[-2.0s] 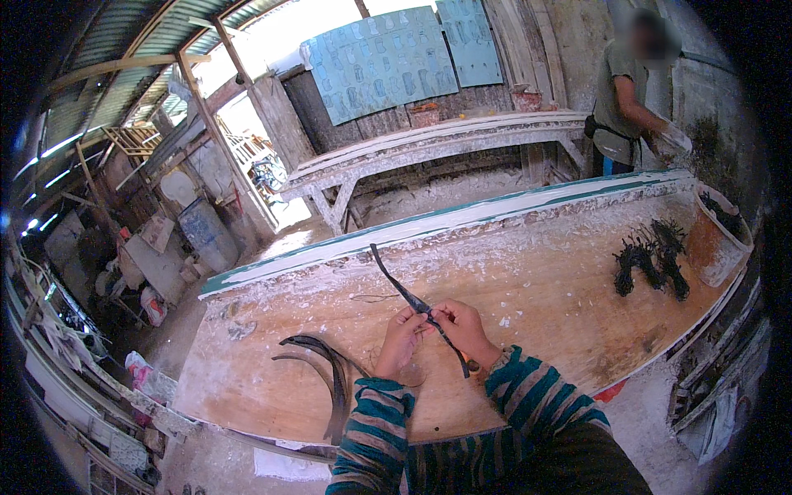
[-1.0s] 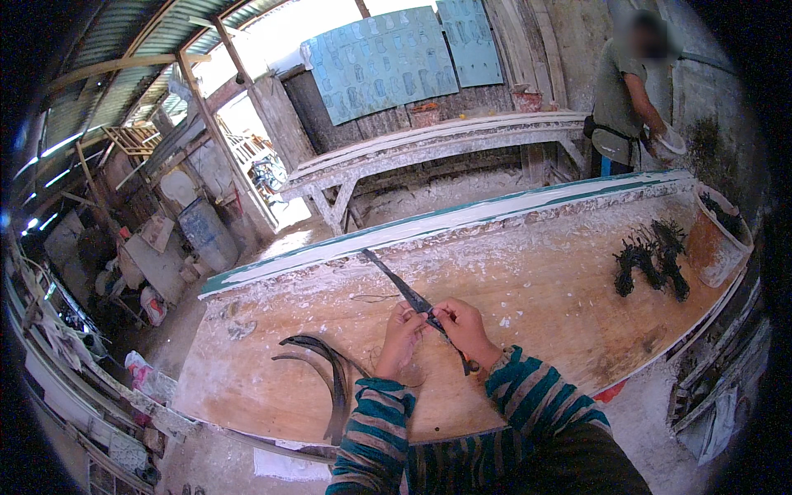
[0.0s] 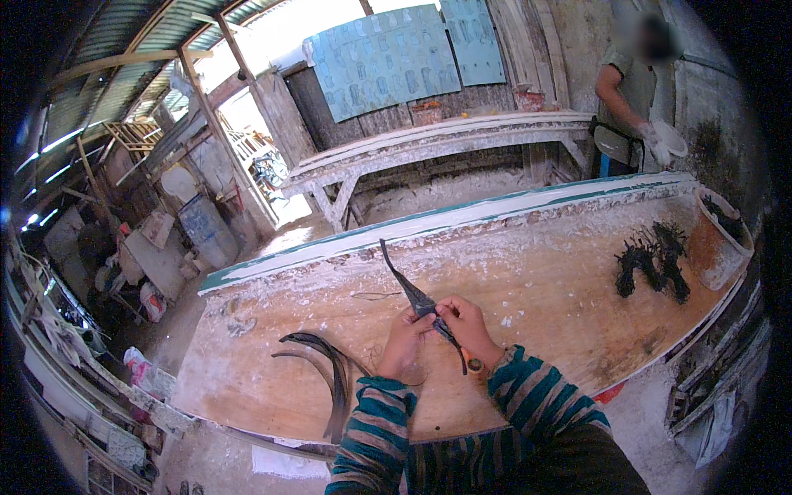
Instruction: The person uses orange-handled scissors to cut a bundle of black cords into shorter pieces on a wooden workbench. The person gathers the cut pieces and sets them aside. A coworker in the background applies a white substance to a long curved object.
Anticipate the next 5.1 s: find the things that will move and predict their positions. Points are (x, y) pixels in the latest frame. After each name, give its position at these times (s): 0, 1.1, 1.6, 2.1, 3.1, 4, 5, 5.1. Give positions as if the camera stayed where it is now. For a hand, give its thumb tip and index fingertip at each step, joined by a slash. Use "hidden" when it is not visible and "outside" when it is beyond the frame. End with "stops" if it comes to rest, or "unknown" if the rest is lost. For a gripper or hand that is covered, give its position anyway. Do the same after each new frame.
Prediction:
wide black rubber strip: (424, 306) (429, 304) (425, 307) (424, 307) (427, 310) (411, 315) (433, 331) (434, 331)
left hand: (432, 312)/(433, 310) (425, 311)/(423, 308) (417, 307)/(415, 306) (425, 311)/(423, 305) (428, 312)/(421, 320) (412, 303)/(413, 305) (427, 309)/(428, 314) (426, 308)/(426, 313)
right hand: (440, 308)/(439, 308) (434, 311)/(437, 319) (432, 318)/(434, 322) (433, 314)/(433, 320) (433, 314)/(433, 310) (429, 343)/(426, 341) (433, 315)/(437, 322) (434, 313)/(436, 321)

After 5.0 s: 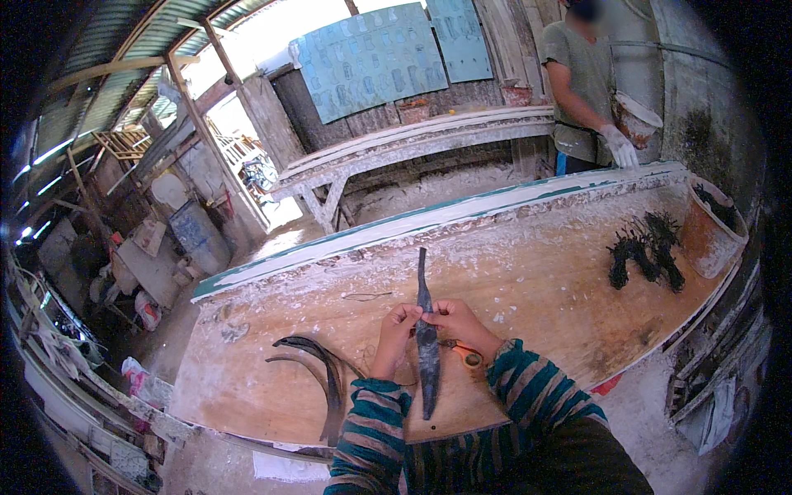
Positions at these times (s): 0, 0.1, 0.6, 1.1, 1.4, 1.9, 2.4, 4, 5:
wide black rubber strip: (426, 330) (426, 330) (430, 328) (432, 332) (430, 334) (414, 324) (420, 316) (427, 324) (352, 303)
left hand: (418, 308)/(420, 313) (418, 307)/(418, 312) (417, 310)/(417, 312) (423, 309)/(421, 316) (416, 309)/(414, 315) (392, 297)/(394, 303) (424, 312)/(421, 315) (428, 323)/(431, 319) (338, 301)/(342, 297)
right hand: (425, 314)/(429, 321) (426, 312)/(428, 320) (432, 305)/(429, 312) (430, 309)/(429, 315) (429, 310)/(428, 315) (423, 323)/(424, 326) (430, 312)/(429, 315) (432, 324)/(438, 321) (455, 309)/(462, 305)

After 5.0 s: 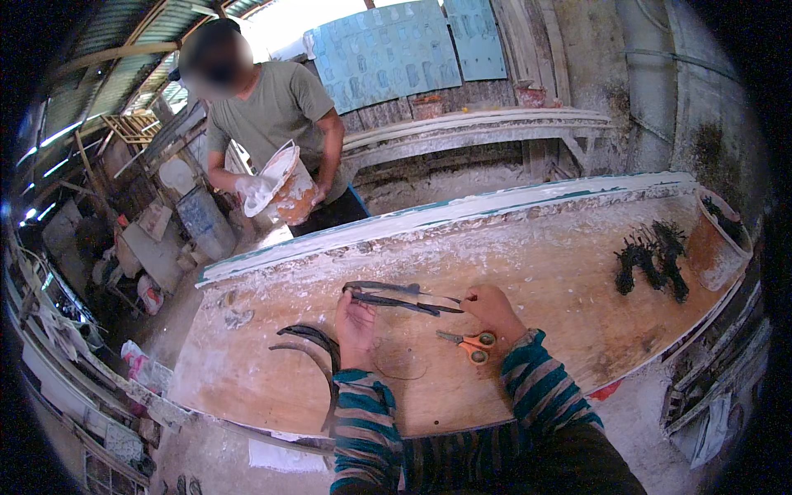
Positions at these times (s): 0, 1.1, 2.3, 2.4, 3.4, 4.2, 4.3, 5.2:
wide black rubber strip: (359, 295) (418, 306) (436, 309) (436, 309) (433, 312) (399, 299) (394, 300) (343, 303)
thin black rubber strip: (453, 299) (445, 286) stops
thin black rubber strip: hidden hidden hidden hidden hidden (464, 299) (462, 299) (481, 313)
left hand: (345, 293)/(349, 289) (425, 306)/(423, 308) (436, 312)/(436, 316) (436, 312)/(439, 313) (434, 311)/(440, 308) (391, 297)/(393, 292) (387, 296)/(389, 292) (330, 296)/(337, 295)
right hand: (461, 306)/(468, 302) (445, 305)/(444, 304) (439, 315)/(446, 315) (439, 315)/(447, 315) (441, 310)/(443, 311) (463, 305)/(471, 302) (464, 305)/(472, 302) (475, 302)/(483, 299)

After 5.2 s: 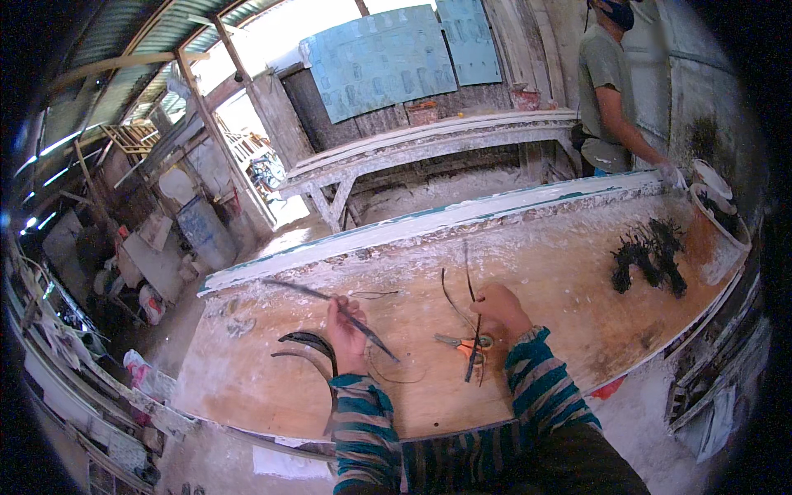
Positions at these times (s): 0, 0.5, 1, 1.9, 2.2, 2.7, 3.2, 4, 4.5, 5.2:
wide black rubber strip: (343, 309) (399, 304) (431, 312) (433, 312) (431, 312) (433, 318) (406, 306) (321, 311) (392, 315) (417, 312)
thin black rubber strip: hidden hidden hidden hidden hidden hidden (448, 298) (486, 300) (476, 325) (476, 325)
left hand: (329, 302)/(336, 301) (397, 301)/(399, 301) (429, 314)/(429, 307) (432, 317)/(436, 315) (431, 318)/(438, 315) (429, 316)/(436, 313) (397, 303)/(403, 304) (314, 307)/(320, 305) (393, 303)/(395, 306) (416, 313)/(418, 318)
right hand: (474, 306)/(482, 302) (466, 307)/(478, 306) (436, 312)/(434, 313) (434, 319)/(443, 320) (432, 321)/(441, 318) (434, 317)/(441, 316) (455, 310)/(462, 308) (486, 296)/(494, 295) (474, 285)/(478, 287) (448, 302)/(449, 294)

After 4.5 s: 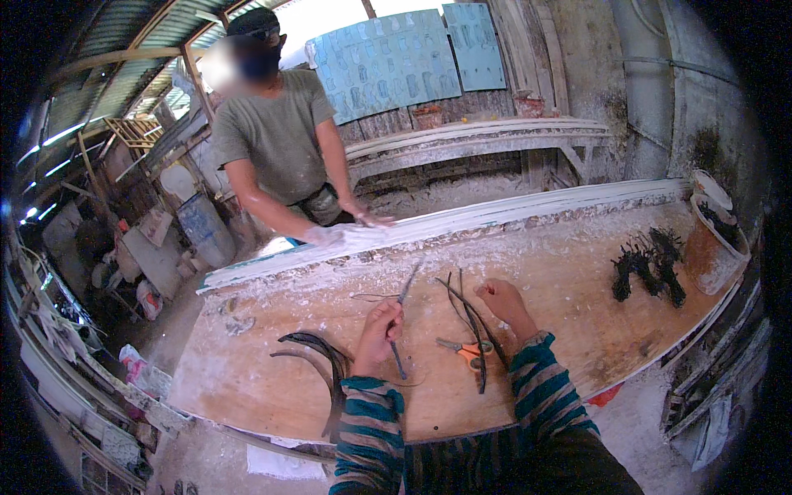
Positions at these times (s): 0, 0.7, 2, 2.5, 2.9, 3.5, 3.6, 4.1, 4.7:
wide black rubber strip: (395, 318) (419, 316) (444, 295) (429, 287) (420, 292) (402, 297) (400, 303) (399, 253) (413, 247)
left hand: (396, 306)/(398, 309) (418, 317)/(421, 321) (410, 322)/(412, 320) (382, 307)/(380, 306) (361, 306)/(360, 302) (338, 306)/(336, 300) (334, 307)/(332, 300) (377, 305)/(374, 300) (425, 313)/(423, 308)
right hand: (476, 290)/(480, 292) (450, 307)/(452, 299) (510, 259)/(502, 266) (492, 266)/(489, 277) (489, 273)/(486, 276) (478, 292)/(472, 290) (475, 299)/(470, 297) (472, 287)/(468, 289) (443, 315)/(441, 316)

